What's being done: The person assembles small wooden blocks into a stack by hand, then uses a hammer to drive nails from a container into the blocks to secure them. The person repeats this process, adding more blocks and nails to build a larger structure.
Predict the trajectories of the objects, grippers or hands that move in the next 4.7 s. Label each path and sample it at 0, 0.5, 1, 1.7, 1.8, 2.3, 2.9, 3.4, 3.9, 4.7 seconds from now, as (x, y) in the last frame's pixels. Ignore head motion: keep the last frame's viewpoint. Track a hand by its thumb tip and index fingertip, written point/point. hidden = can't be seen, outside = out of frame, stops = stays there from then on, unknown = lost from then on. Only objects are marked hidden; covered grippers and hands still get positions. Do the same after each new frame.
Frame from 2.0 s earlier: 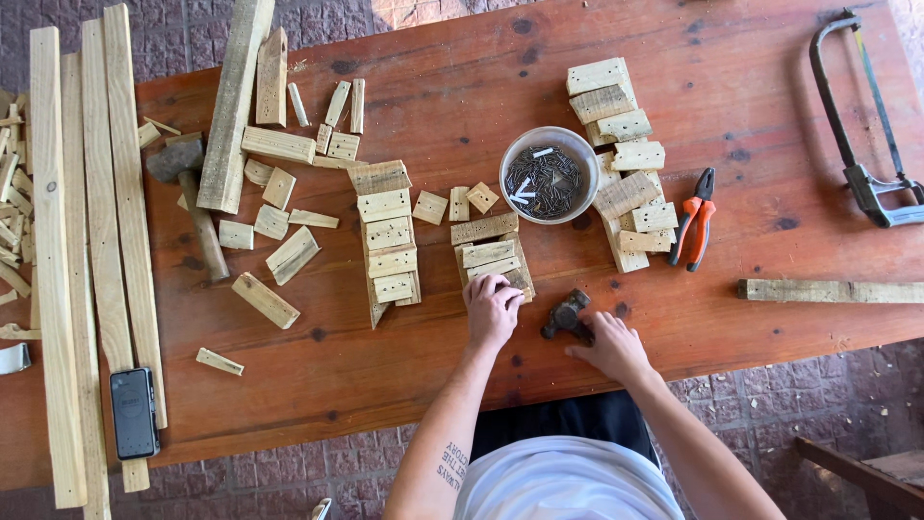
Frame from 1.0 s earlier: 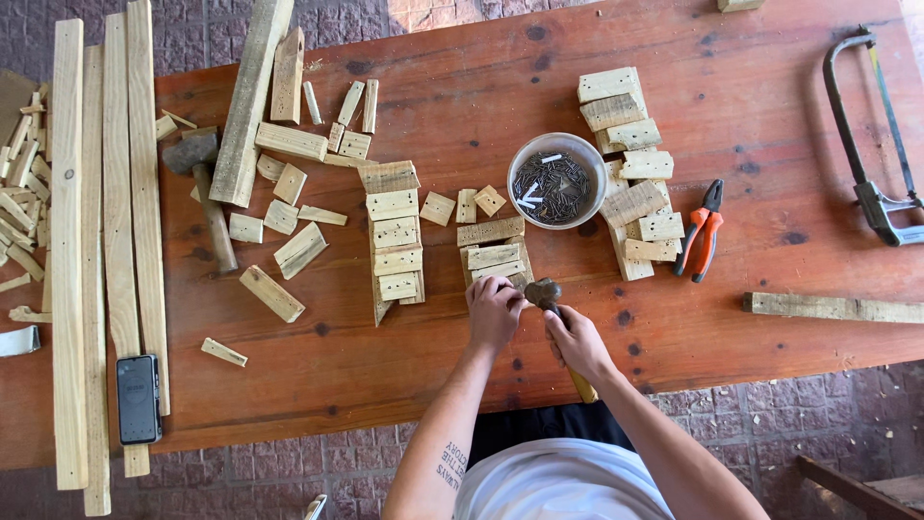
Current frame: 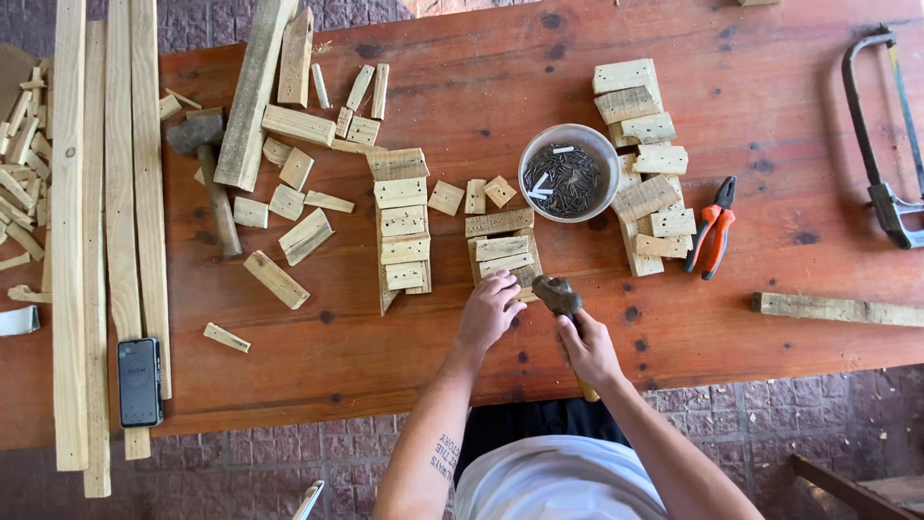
ball-peen hammer with yellow handle: (569, 318) (562, 318) (604, 325) (600, 319) stops
left hand: (526, 304)/(520, 286) (526, 307)/(519, 286) (523, 303)/(532, 288) (538, 266)/(540, 251) (544, 249)/(548, 236) (584, 198)/(589, 193) (574, 188)/(584, 182) (585, 192)/(589, 181) (583, 180)/(584, 167) (580, 173)/(589, 168)
right hand: (560, 318)/(555, 338) (555, 316)/(552, 333) (592, 328)/(607, 315) (589, 326)/(603, 308) (588, 325)/(603, 307) (589, 316)/(604, 300) stops

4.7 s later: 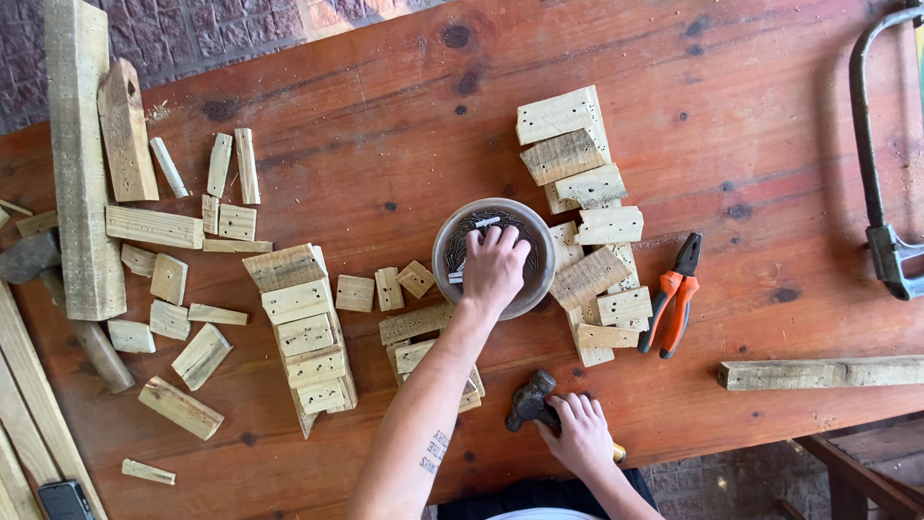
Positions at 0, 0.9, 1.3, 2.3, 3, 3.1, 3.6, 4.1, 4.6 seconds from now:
ball-peen hammer with yellow handle: (547, 415) (547, 415) (547, 415) (547, 415) (548, 416) (547, 415) (526, 442) (464, 465) (462, 465)
small metal nail: hidden (508, 262) (485, 273) (423, 424) (429, 417) (430, 416) (427, 423) stops
left hand: (512, 256)/(522, 249) (502, 270)/(506, 242) (485, 277)/(486, 267) (424, 427)/(424, 423) (428, 422)/(428, 418) (430, 420)/(429, 417) (425, 426)/(422, 423) stops
right hand: (538, 419)/(551, 401) (537, 423)/(551, 403) (536, 424)/(550, 403) (532, 432)/(548, 411) (532, 432)/(549, 409) (533, 431)/(548, 409) (519, 453)/(519, 443) (453, 471)/(457, 483) (452, 471)/(454, 488)

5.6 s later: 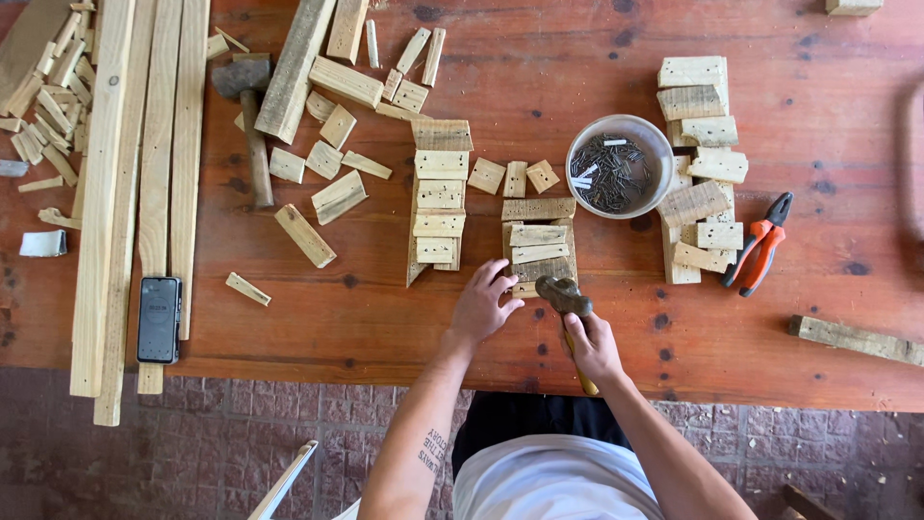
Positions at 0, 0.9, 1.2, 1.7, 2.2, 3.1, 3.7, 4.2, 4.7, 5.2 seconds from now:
ball-peen hammer with yellow handle: (573, 318) (565, 327) (570, 320) (566, 319) (621, 322) (632, 323) stops
short wooden slat assembly: (540, 247) (540, 247) (541, 246) (540, 245) (541, 245) (549, 283) stops
small wide wooden block: (487, 176) (487, 176) (487, 176) (487, 176) (487, 176) (487, 176) (490, 184) (523, 230) (521, 242) (523, 242)
left hand: (523, 303)/(516, 280) (523, 305)/(516, 281) (524, 302)/(517, 279) (526, 302)/(517, 277) (532, 284)/(514, 262) (522, 261)/(510, 249) (479, 196)/(486, 169) (536, 245)/(521, 215) (524, 236)/(511, 228) (515, 195)/(502, 184)
right hand: (569, 313)/(563, 336) (560, 328)/(559, 354) (567, 322)/(563, 349) (562, 318)/(559, 344) (611, 326)/(619, 314) (616, 329)/(638, 315) stops

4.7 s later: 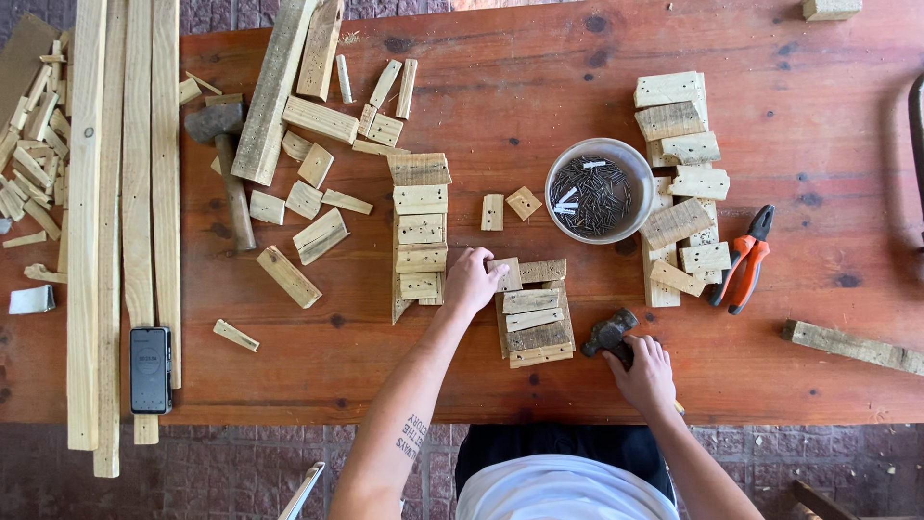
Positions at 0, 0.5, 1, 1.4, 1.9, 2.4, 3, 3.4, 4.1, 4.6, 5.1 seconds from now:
small narrow wooden block: (492, 212) (492, 212) (504, 212) (543, 264) (536, 269) stops
small square wooden block: (523, 204) (523, 204) (523, 204) (523, 204) (523, 204) (528, 223) (558, 274) (558, 274) (555, 272) (567, 269) (567, 269)
left hand: (506, 270)/(493, 262) (494, 228)/(481, 218) (518, 233)/(498, 202) (551, 277)/(537, 254) (533, 230)/(521, 224) (528, 241)/(520, 227) (535, 277)/(542, 268) (479, 309)/(479, 287) (501, 289)/(490, 266) (505, 304)/(495, 290) (494, 289)/(495, 286)
right hand: (605, 355)/(627, 341) (604, 355)/(627, 341) (605, 356)/(627, 341) (605, 354)/(627, 339) (605, 356)/(626, 341) (605, 354)/(627, 339) (605, 355)/(626, 338) (594, 304)/(599, 293) (564, 287)/(569, 264) (604, 279)/(602, 265) (601, 240)/(598, 237)

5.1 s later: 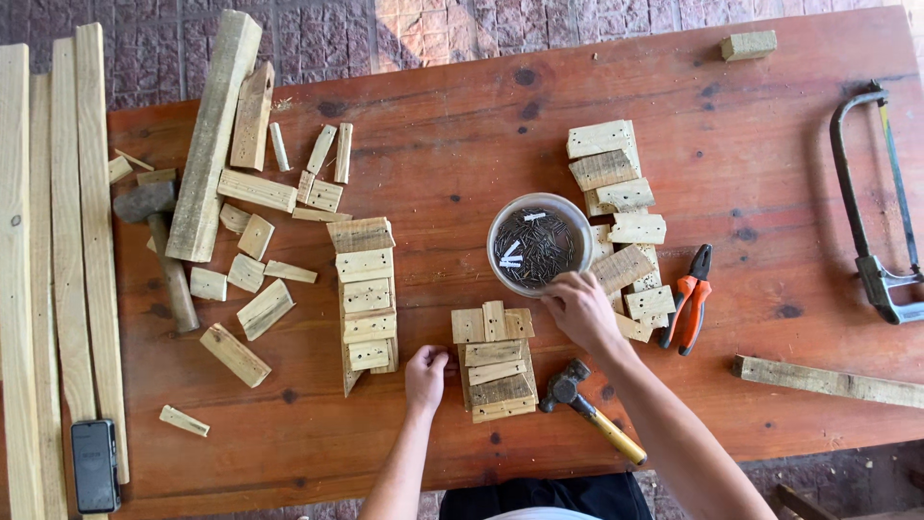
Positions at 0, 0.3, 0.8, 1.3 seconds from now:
right hand: (545, 298)/(542, 295) (544, 292)/(544, 288) (520, 223)/(516, 219) (515, 227)/(519, 224)

